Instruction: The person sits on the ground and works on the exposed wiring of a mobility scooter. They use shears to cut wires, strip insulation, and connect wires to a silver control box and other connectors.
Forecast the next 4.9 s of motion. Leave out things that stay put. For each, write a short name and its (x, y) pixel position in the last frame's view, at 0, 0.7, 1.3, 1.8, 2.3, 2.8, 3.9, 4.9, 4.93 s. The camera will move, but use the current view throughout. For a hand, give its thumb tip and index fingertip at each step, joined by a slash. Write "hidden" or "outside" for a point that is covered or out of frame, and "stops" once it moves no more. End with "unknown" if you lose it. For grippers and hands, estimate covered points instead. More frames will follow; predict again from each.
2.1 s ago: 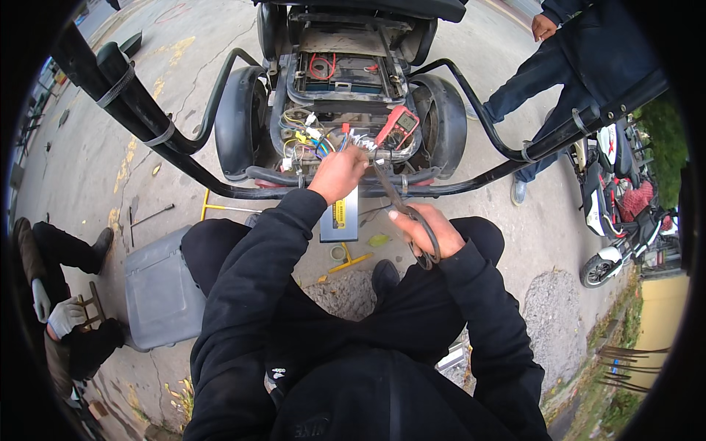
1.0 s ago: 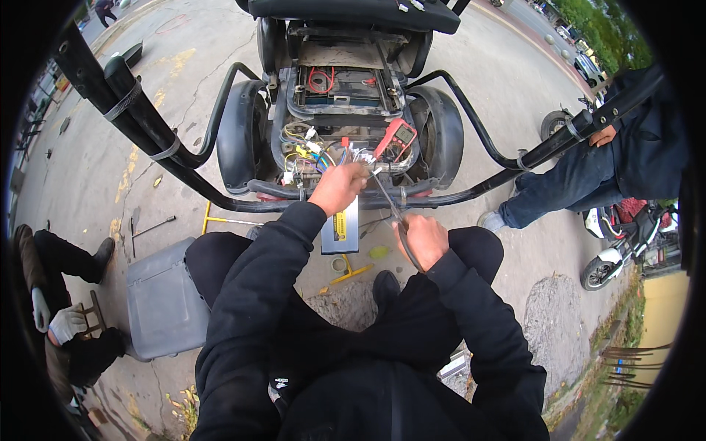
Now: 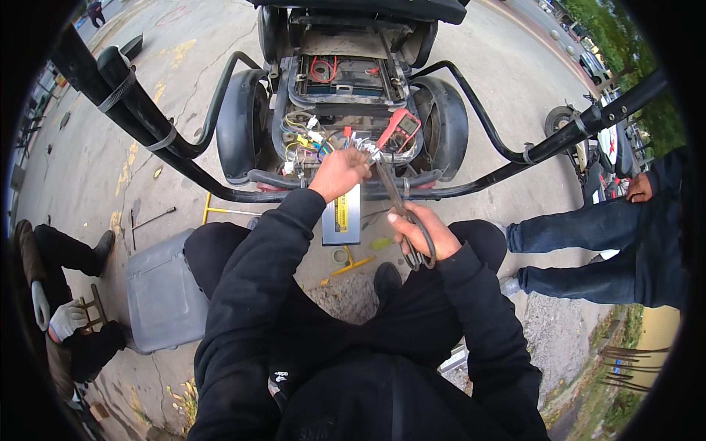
large metal shears: (402, 212) (403, 213) (403, 211) (400, 214) (400, 213) (402, 211) (399, 213) (384, 155) (384, 154)
right hand: (389, 217)/(390, 220) (391, 221)/(394, 223) (391, 219)/(393, 221) (389, 221)/(392, 225) (390, 222)/(394, 225) (390, 218)/(395, 225) (394, 217)/(403, 225) (367, 158)/(370, 141) (368, 158)/(370, 141)

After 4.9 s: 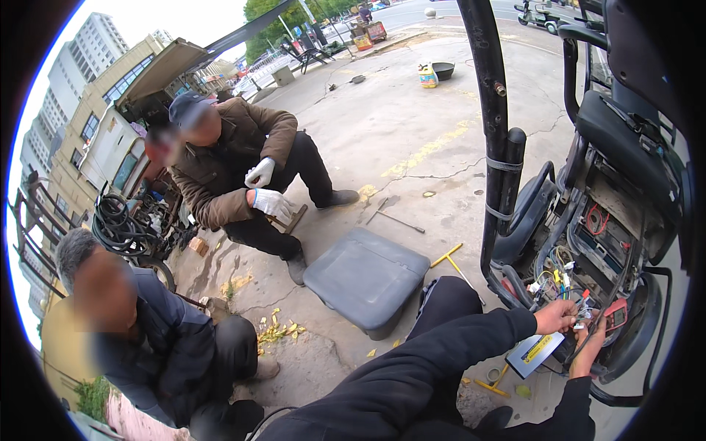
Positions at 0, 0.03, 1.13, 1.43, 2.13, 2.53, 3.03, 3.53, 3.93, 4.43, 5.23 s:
large metal shears: (590, 329) (590, 328) (588, 340) (581, 336) (582, 334) (582, 335) (580, 336) (576, 342) (589, 340) (597, 345) (584, 342)
right hand: (580, 323)/(590, 310) (580, 323)/(591, 310) (569, 351)/(582, 345) (563, 347)/(575, 341) (566, 345)/(575, 343) (567, 347)/(576, 344) (568, 348)/(576, 343) (559, 341)/(566, 342) (579, 343)/(587, 343) (584, 350)/(595, 344) (570, 352)/(583, 345)

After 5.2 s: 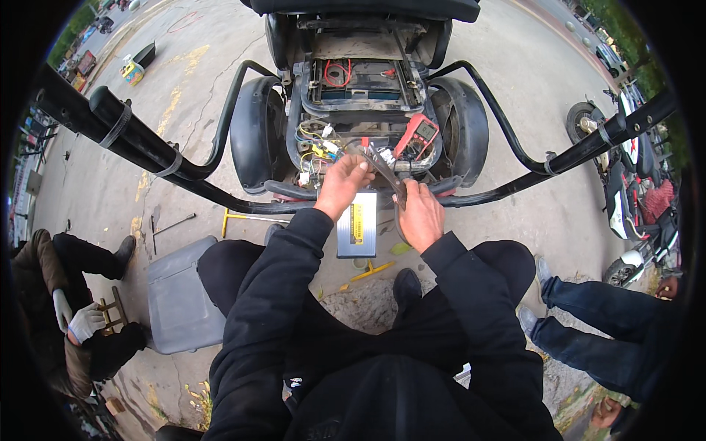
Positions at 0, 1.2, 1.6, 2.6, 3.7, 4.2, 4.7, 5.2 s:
large metal shears: (396, 185) (390, 181) (389, 181) (399, 184) (336, 285) stops
thin wires with white connector: (368, 166) (371, 173) (370, 174) (373, 169) (372, 167) (355, 167) stops
left hand: (365, 164)/(369, 164) (368, 168)/(373, 164) (367, 169)/(372, 167) (368, 168)/(373, 168) (363, 165)/(362, 162) (354, 167)/(354, 166) stops
right hand: (399, 197)/(406, 182) (400, 197)/(406, 185) (400, 196)/(405, 185) (388, 183)/(398, 180) (381, 229)/(379, 216) (361, 167)/(356, 162) (356, 168)/(353, 164) (356, 172)/(355, 170)

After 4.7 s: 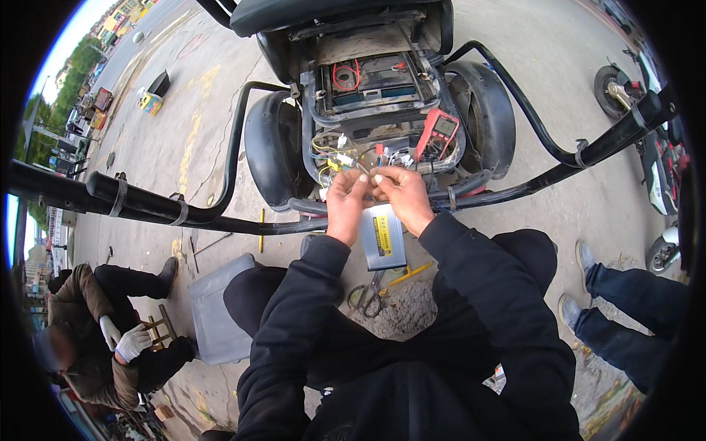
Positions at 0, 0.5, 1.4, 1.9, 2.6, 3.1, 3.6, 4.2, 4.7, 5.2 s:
thin wires with white connector: (371, 178) (372, 178) (374, 178) (378, 179) (390, 184) (396, 178) (400, 187) (403, 187) stops
left hand: (365, 176)/(365, 174) (367, 178)/(370, 175) (368, 180)/(372, 176) (365, 179)/(367, 176) (383, 189)/(385, 184) (395, 186)/(392, 181) (394, 189)/(393, 184) (400, 198)/(398, 188) stops
right hand: (376, 177)/(372, 172) (376, 181)/(375, 179) (380, 179)/(380, 178) (388, 177)/(388, 176) (396, 184)/(397, 182) (399, 175)/(399, 177) (408, 191)/(411, 187) (412, 191)/(404, 168) (415, 282)/(416, 286) (368, 301)/(372, 290)

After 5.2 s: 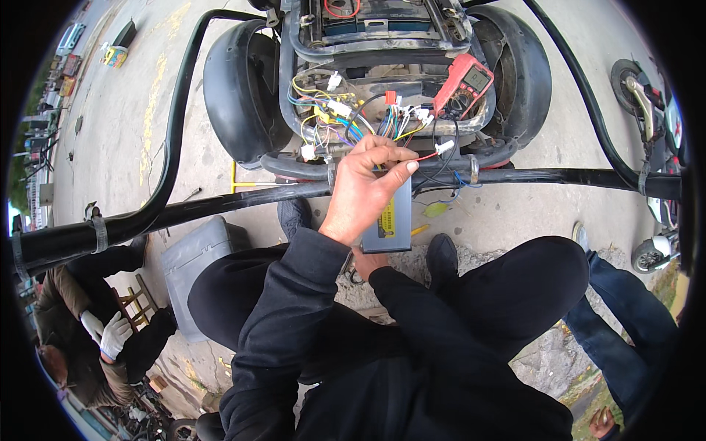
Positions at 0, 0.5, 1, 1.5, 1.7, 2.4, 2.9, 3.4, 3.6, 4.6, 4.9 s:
large metal shears: (354, 268) (358, 267) (373, 266) (395, 341) (454, 405) (480, 321) (480, 313) (472, 313) (458, 324) (464, 238) (451, 228)
thin wires with white connector: (424, 158) (424, 162) (426, 160) (428, 147) (426, 144) (419, 135) (424, 146) (426, 157) (422, 156) (398, 144) (394, 145)
left hand: (412, 170)/(414, 157) (413, 173)/(415, 163) (416, 168)/(417, 159) (419, 155)/(417, 147) (418, 151)/(417, 146) (410, 146)/(413, 144) (414, 155)/(416, 150) (414, 160)/(414, 155) (412, 160)/(413, 156) (395, 142)/(399, 146) (398, 144)/(401, 145)
right hand: (355, 263)/(358, 250) (361, 256)/(363, 251) (380, 256)/(380, 249) (426, 307)/(413, 296) (483, 356)/(480, 328) (454, 239)/(452, 231) (445, 221)/(454, 222) (445, 229)/(457, 233) (431, 237)/(440, 243) (430, 185)/(441, 170) (425, 181)/(436, 167)

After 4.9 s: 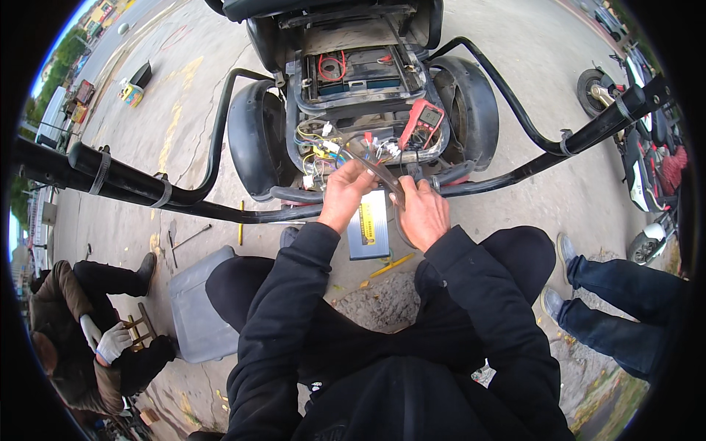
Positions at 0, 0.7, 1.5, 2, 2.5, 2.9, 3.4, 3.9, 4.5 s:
large metal shears: (393, 187) (396, 187) (393, 191) (400, 203) (420, 220) (396, 207) (398, 207) (459, 186) (379, 294)
right hand: (396, 197)/(404, 186) (399, 197)/(407, 186) (390, 199)/(400, 191) (395, 187)/(402, 188) (408, 228)/(417, 225) (393, 212)/(403, 211) (389, 210)/(399, 203) (444, 175)/(450, 170) (371, 301)/(380, 299)

